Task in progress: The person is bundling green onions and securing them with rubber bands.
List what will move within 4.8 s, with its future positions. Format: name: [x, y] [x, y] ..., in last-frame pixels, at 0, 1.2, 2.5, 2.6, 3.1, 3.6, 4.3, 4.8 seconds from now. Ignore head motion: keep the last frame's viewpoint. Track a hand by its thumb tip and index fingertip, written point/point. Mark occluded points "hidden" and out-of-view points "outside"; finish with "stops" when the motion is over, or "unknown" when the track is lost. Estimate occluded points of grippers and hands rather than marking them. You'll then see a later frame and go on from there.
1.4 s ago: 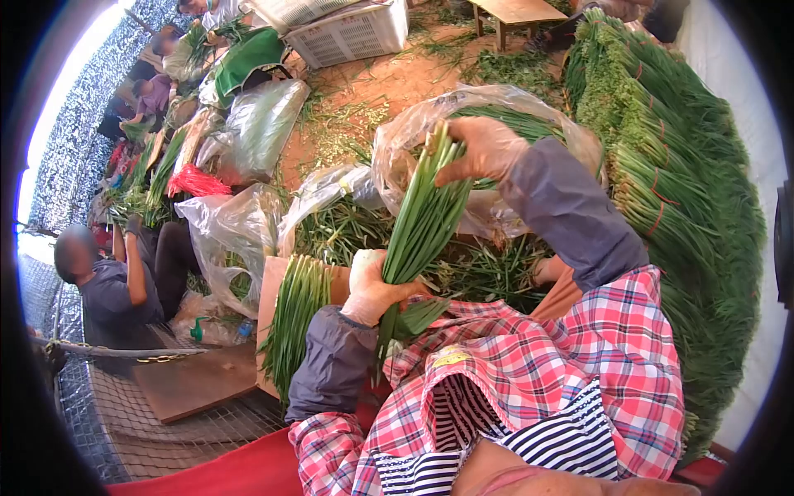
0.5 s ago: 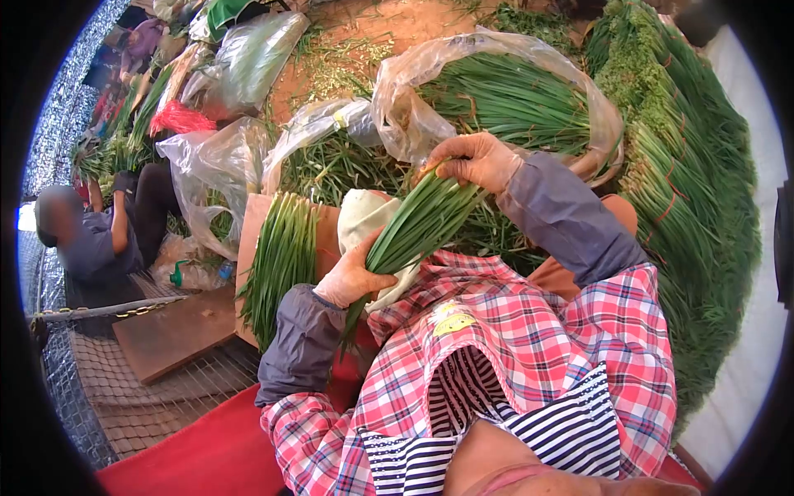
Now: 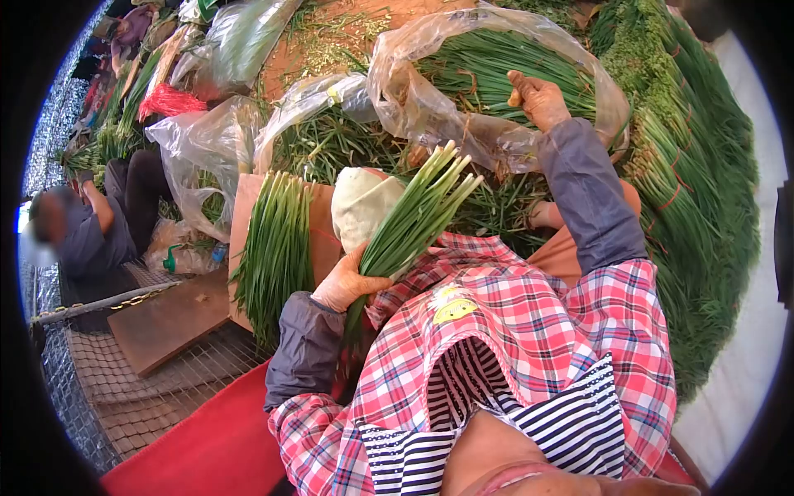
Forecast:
small handful of green onions: [407, 226] [328, 258] [328, 252] [326, 251] [339, 226] [339, 226] [283, 252] [261, 254]
left hand: [392, 283]/[389, 244] [339, 311]/[345, 295] [339, 307]/[339, 279] [337, 308]/[335, 278] [329, 274]/[314, 251] [358, 275]/[360, 261] [314, 315]/[312, 289] [269, 282]/[269, 271]
right hand: [508, 76]/[501, 84] [516, 162]/[508, 151] [352, 188]/[349, 179] [350, 200]/[350, 191] [392, 211]/[393, 205] [461, 160]/[465, 153] [289, 233]/[284, 205] [273, 231]/[286, 227]

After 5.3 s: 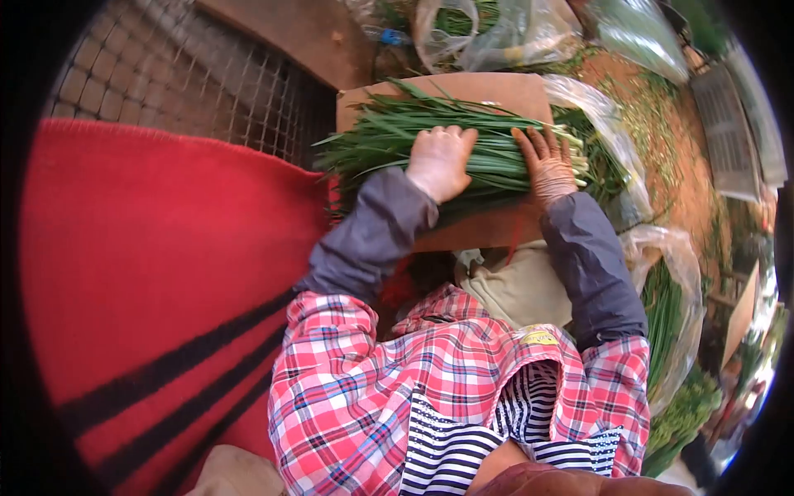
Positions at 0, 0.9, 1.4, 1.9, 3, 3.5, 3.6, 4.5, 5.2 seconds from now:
large bundle of green onions: [447, 151] [464, 154] [471, 148] [472, 151] [473, 152] [472, 150] [470, 150] [471, 153] [483, 169]
red tie strip: [511, 246] [511, 246] [527, 224] [546, 198] [571, 243] [571, 243] [571, 238] [573, 192] [547, 189]
left hand: [463, 177]/[468, 136] [524, 194]/[532, 135] [523, 194]/[531, 133] [524, 197]/[531, 138] [531, 199]/[547, 145] [527, 197]/[541, 141] [525, 196]/[541, 140] [529, 196]/[541, 140] [560, 117]/[570, 106]
right hand: [522, 194]/[516, 130] [565, 212]/[553, 185] [538, 226]/[536, 221] [551, 207]/[547, 203] [649, 171]/[651, 172] [594, 230]/[581, 221] [566, 228]/[554, 216] [554, 197]/[550, 197] [540, 206]/[542, 194]

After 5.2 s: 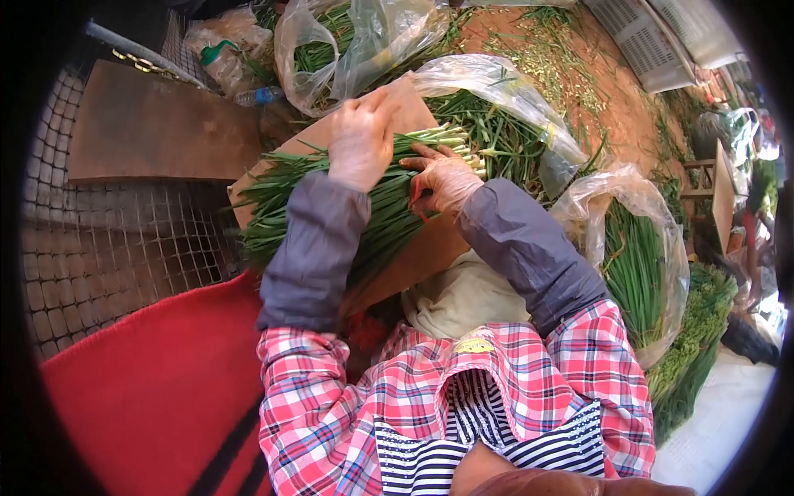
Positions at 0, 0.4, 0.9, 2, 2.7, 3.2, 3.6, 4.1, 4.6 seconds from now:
large bundle of green onions: [366, 198] [357, 203] [353, 216] [378, 248] [380, 273] [376, 275] [381, 274] [383, 271] [388, 268]
red tie strip: [416, 198] [431, 227] [436, 237] [457, 249] [396, 221] [482, 286] [425, 206] [426, 200] [428, 199]
left hand: [390, 122]/[397, 104] [412, 159]/[407, 154] [409, 170]/[410, 154] [434, 201]/[426, 203] [437, 229]/[425, 228] [436, 233]/[431, 228] [429, 215]/[418, 199] [430, 205]/[430, 203] [429, 203]/[428, 201]
right hand: [422, 216]/[419, 203] [429, 234]/[430, 228] [442, 241]/[439, 231] [458, 255]/[457, 243] [422, 199]/[414, 192] [415, 209]/[412, 205] [432, 202]/[434, 195] [429, 193]/[426, 181] [430, 203]/[438, 194]

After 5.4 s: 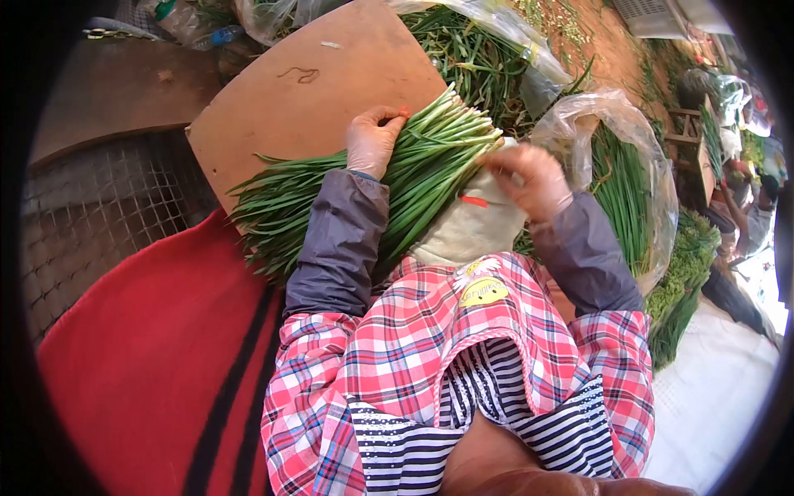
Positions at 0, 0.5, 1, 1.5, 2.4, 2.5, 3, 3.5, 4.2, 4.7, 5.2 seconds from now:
large bundle of green onions: [372, 186] [370, 185] [368, 181] [371, 176] [352, 184] [354, 182] [357, 184] [373, 184] stops
red tie strip: [403, 115] [395, 111] [392, 109] [393, 111] [378, 119] [372, 116] [396, 113] [418, 110] [425, 112] stops
left hand: [400, 117]/[402, 117] [398, 110]/[398, 112] [393, 110]/[391, 111] [394, 113]/[392, 115] [384, 111]/[382, 113] [380, 109]/[377, 113] [387, 103]/[385, 105] [410, 106]/[406, 106] [418, 107]/[413, 106] [420, 110]/[417, 109] [421, 114]/[422, 109]
right hand: [492, 177]/[483, 162] [432, 140]/[441, 132] [495, 85]/[494, 62] [565, 89]/[563, 81] [443, 220]/[441, 215] [434, 223]/[431, 217] [398, 129]/[402, 139] [427, 125]/[431, 128] [430, 124]/[435, 126] [432, 123]/[441, 121] [431, 118]/[434, 119]

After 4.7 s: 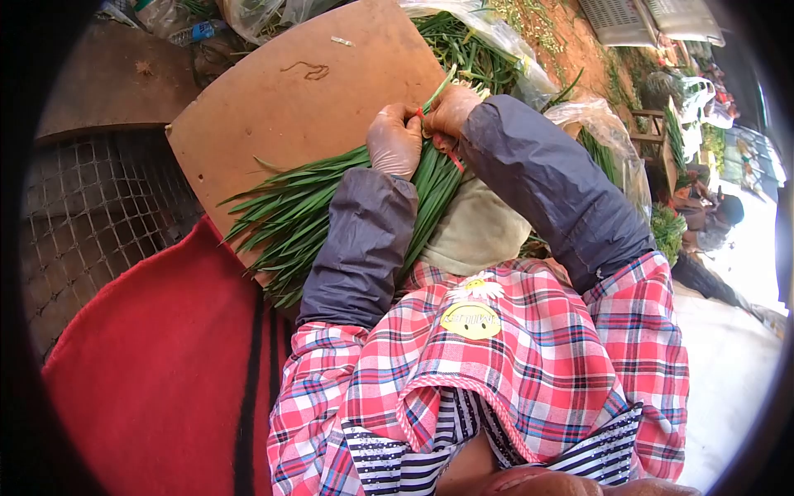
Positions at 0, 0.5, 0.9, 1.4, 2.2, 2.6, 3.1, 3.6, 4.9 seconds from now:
large bundle of green onions: [370, 196] [369, 199] [364, 199] [381, 198] [376, 189] [381, 187] [394, 162] [325, 118] [331, 118]
red tie strip: [423, 117] [423, 121] [419, 118] [426, 131] [440, 156] [440, 154] [431, 124] [393, 80] [407, 110]
left hand: [416, 119]/[412, 117] [418, 123]/[417, 117] [416, 120]/[410, 120] [440, 144]/[443, 137] [416, 143]/[415, 146] [435, 182]/[417, 146] [388, 166]/[371, 92] [350, 105]/[351, 71] [364, 131]/[347, 79]
right hand: [428, 131]/[436, 129] [428, 127]/[429, 127] [419, 128]/[426, 139] [451, 196]/[428, 108] [460, 152]/[454, 127] [431, 148]/[431, 141] [429, 145]/[431, 135] [461, 110]/[456, 112] [415, 208]/[394, 182]

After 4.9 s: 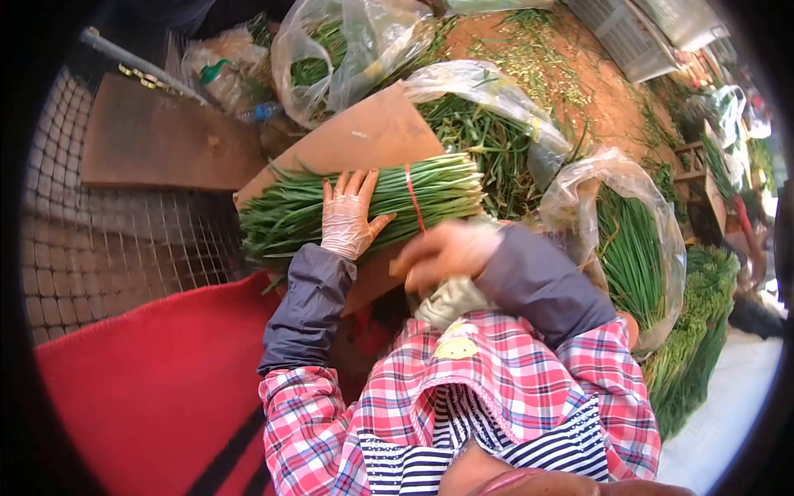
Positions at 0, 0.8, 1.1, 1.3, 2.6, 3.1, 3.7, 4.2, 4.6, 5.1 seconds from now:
large bundle of green onions: [360, 205] [322, 225] [322, 225] [322, 225] [374, 118] [433, 96] [404, 206] [397, 217] [404, 219] [414, 215]
red tie strip: [413, 198] [392, 220] [392, 220] [392, 220] hidden hidden [355, 251] [352, 252] [372, 264] [384, 274]
thin brown rubber band: [344, 164] [344, 164] [367, 161] hidden hidden hidden hidden hidden hidden hidden
left hand: [389, 212]/[372, 172] [397, 274]/[406, 262] [404, 276]/[411, 260] [404, 265]/[413, 252] [349, 176]/[362, 150] [407, 196]/[389, 148] [332, 236]/[306, 188] [365, 278]/[341, 253] [385, 301]/[361, 271] [382, 291]/[359, 239]
right hand: [412, 275]/[402, 256] [387, 206]/[354, 164] [365, 156]/[368, 152] [476, 106]/[484, 73] [408, 214]/[393, 113] [437, 160]/[412, 136] [403, 274]/[397, 273] [361, 259]/[369, 291] [385, 294]/[388, 300] [398, 285]/[397, 295]

